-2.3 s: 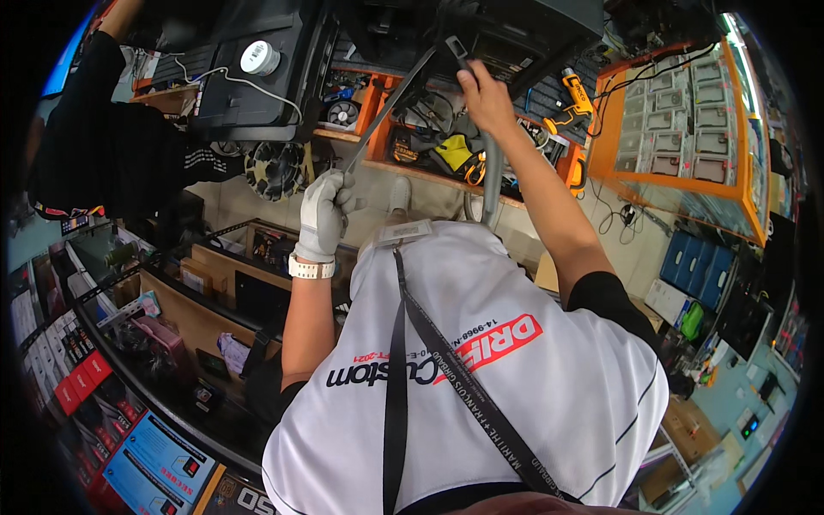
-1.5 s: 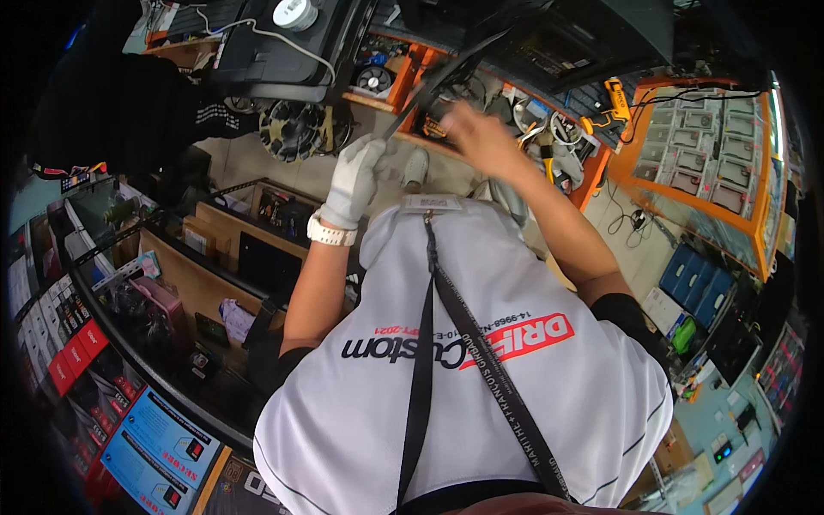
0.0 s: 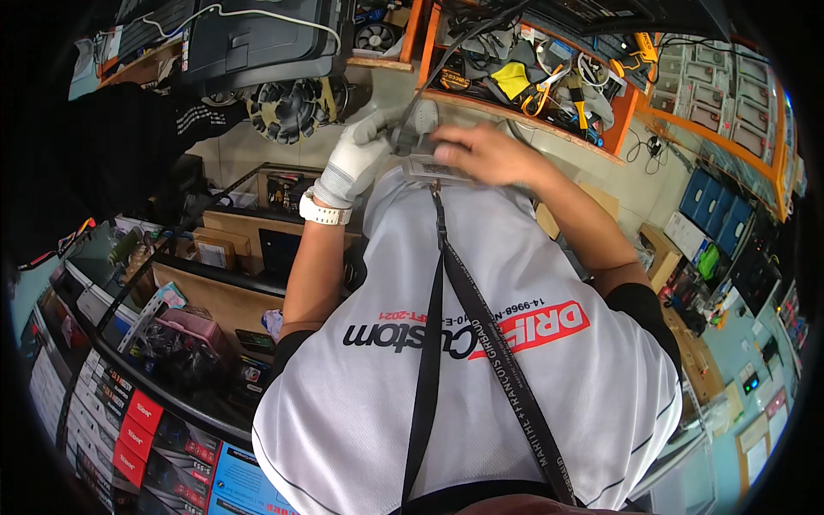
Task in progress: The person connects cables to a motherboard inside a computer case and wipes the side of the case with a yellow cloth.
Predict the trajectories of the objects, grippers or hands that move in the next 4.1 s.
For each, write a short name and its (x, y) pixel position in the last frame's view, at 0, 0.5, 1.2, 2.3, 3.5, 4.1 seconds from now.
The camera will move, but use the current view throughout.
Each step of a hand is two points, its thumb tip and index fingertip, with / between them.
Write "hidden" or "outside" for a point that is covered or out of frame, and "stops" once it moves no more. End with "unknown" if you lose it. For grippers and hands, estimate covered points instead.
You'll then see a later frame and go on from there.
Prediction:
grey vacuum hose with black nozzle: (444, 139) (575, 100) (621, 162) (596, 169) stops
bundle of black power cables: (440, 67) (487, 43) (418, 0) (518, 10) (513, 5) (507, 8)
left hand: (393, 138)/(406, 111) (419, 127)/(427, 94) (429, 115)/(430, 111) (578, 127)/(564, 122) (457, 68)/(463, 67) (485, 28)/(474, 17)
right hand: (440, 155)/(433, 139) (565, 110)/(565, 91) (598, 121)/(608, 106) (656, 166)/(655, 163) (554, 27)/(554, 23) (549, 34)/(553, 33)

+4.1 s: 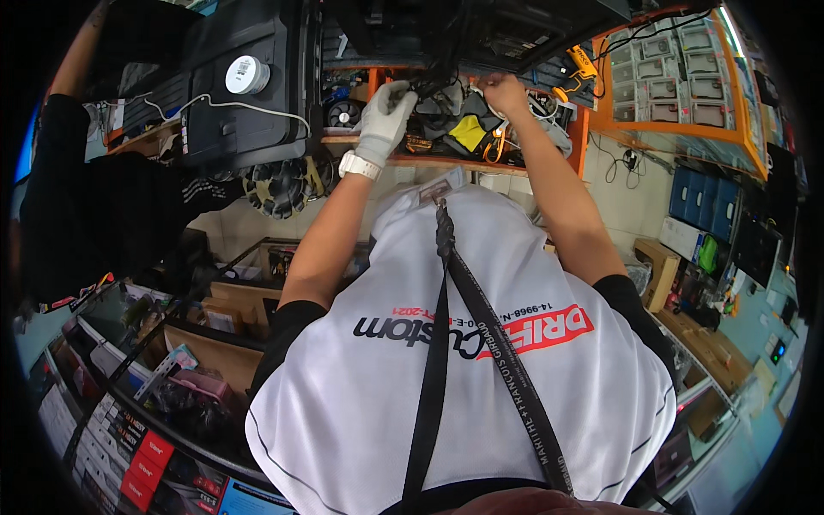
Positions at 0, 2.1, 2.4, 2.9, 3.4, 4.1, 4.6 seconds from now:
bundle of black power cables: (438, 71) (473, 86) (471, 88) (478, 91) (472, 99) (485, 100) (487, 84)
left hand: (416, 97)/(408, 88) (428, 94)/(426, 81) (429, 122)/(424, 107) (409, 84)/(417, 83) (422, 83)/(412, 77) (432, 96)/(430, 103) (381, 58)/(392, 73)
right hand: (482, 83)/(487, 81) (463, 85)/(462, 83) (462, 81)/(463, 80) (477, 87)/(470, 78) (472, 100)/(456, 90) (490, 103)/(473, 91) (490, 102)/(480, 87)

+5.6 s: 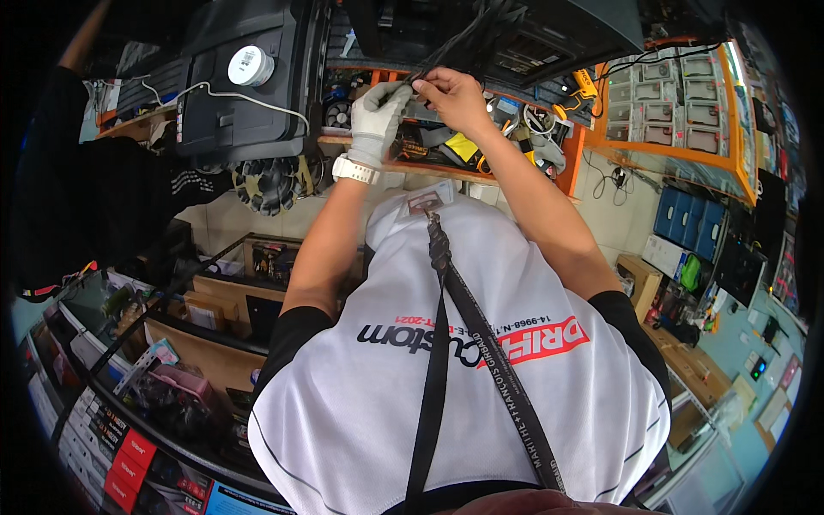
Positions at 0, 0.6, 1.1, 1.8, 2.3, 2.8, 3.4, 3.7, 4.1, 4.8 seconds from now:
bundle of black power cables: (448, 54) (460, 70) (470, 61) (477, 55) (467, 76) (466, 78) (480, 69) (470, 67) (459, 73) (453, 87)
left hand: (410, 92)/(407, 86) (402, 95)/(406, 88) (464, 59)/(469, 42) (471, 74)/(468, 72) (434, 58)/(437, 57) (402, 49)/(405, 49) (404, 47)/(412, 71) (407, 67)/(402, 78) (407, 117)/(428, 116) (434, 144)/(439, 126)
right hand: (417, 86)/(419, 86) (466, 109)/(453, 104) (470, 100)/(466, 89) (473, 61)/(475, 62) (489, 61)/(493, 67) (512, 55)/(503, 54) (514, 69)/(507, 74) (520, 57)/(516, 54) (493, 77)/(495, 82) (444, 115)/(428, 116)

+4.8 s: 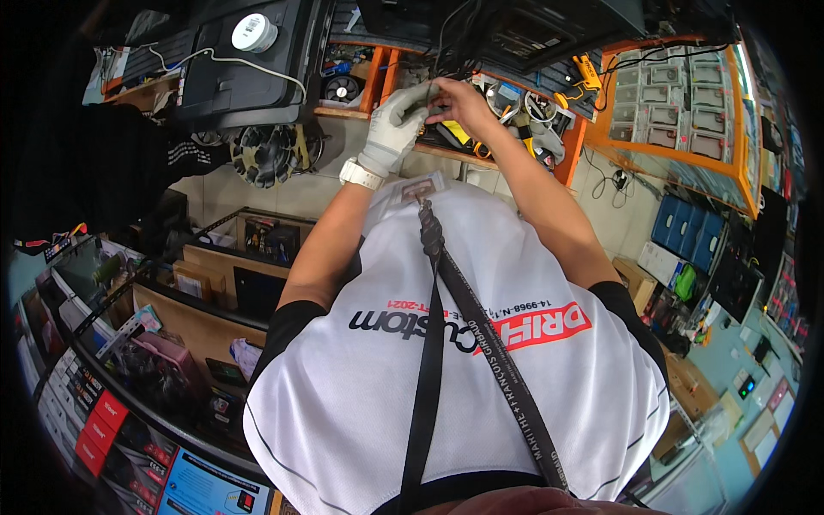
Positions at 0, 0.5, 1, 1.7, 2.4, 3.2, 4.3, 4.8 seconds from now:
bundle of black power cables: (448, 58) (449, 66) (458, 64) (456, 48) (457, 27) (453, 27) (466, 32) (464, 40)
left hand: (424, 112)/(431, 94) (431, 107)/(419, 82) (404, 103)/(410, 106) (445, 78)/(434, 61) (448, 34)/(441, 14) (438, 46)/(447, 51) (442, 53)/(445, 51) (435, 53)/(443, 56)
right hand: (438, 85)/(422, 86) (466, 93)/(457, 88) (531, 90)/(528, 91) (447, 99)/(457, 96) (452, 34)/(447, 30) (430, 42)/(447, 40) (462, 24)/(461, 19) (486, 24)/(484, 27)

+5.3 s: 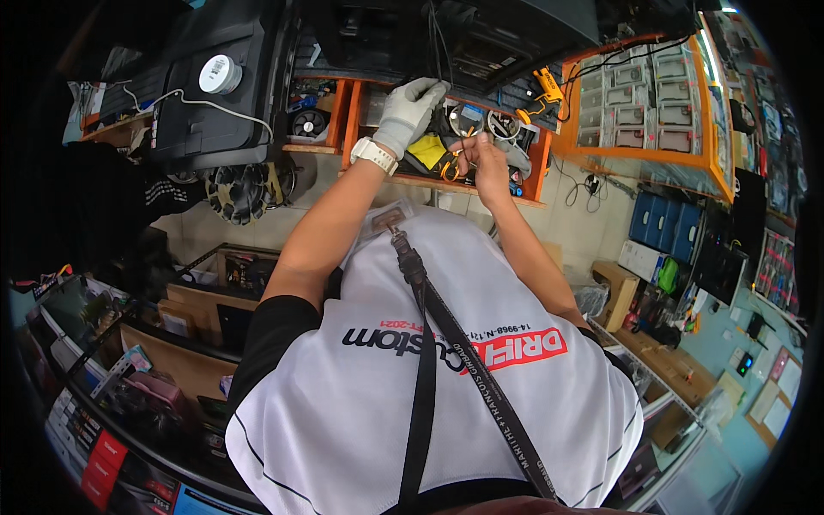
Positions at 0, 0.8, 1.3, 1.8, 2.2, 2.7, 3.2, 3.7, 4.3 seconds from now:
bundle of black power cables: (438, 67) (423, 88) (432, 71) (439, 51) (437, 63) (435, 66) (464, 71) (425, 82) (406, 89)
left hand: (444, 89)/(443, 90) (457, 106)/(468, 113) (395, 93)/(418, 91) (462, 50)/(421, 23) (428, 32)/(431, 34) (356, 62)/(374, 79) (365, 67)/(372, 84) (366, 162)/(368, 163) (332, 194)/(339, 205)
right hand: (489, 133)/(456, 150) (434, 174)/(448, 166) (502, 146)/(501, 142) (596, 134)/(594, 133) (560, 147)/(551, 144) (477, 149)/(478, 149) (403, 135)/(408, 136) (498, 168)/(503, 161) (406, 169)/(409, 159)

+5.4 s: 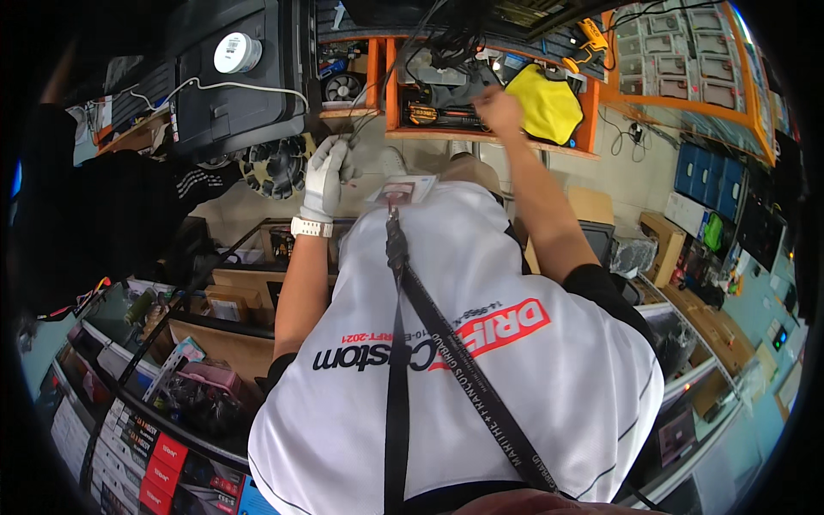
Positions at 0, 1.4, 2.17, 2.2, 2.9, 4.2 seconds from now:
bundle of black power cables: (438, 41) (434, 60) outside outside (479, 15) (501, 21)
grey and yellow cloth: (463, 88) (375, 119) (416, 28) (416, 36) (411, 66) (577, 112)
left hand: (344, 142)/(355, 146) (375, 164)/(381, 170) (370, 156)/(373, 158) (369, 157)/(373, 156) (376, 148)/(372, 143) (448, 77)/(452, 79)
right hand: (475, 107)/(488, 97) (398, 78)/(397, 94) outside (421, 10)/(415, 9) (421, 40)/(417, 43) (597, 111)/(611, 113)

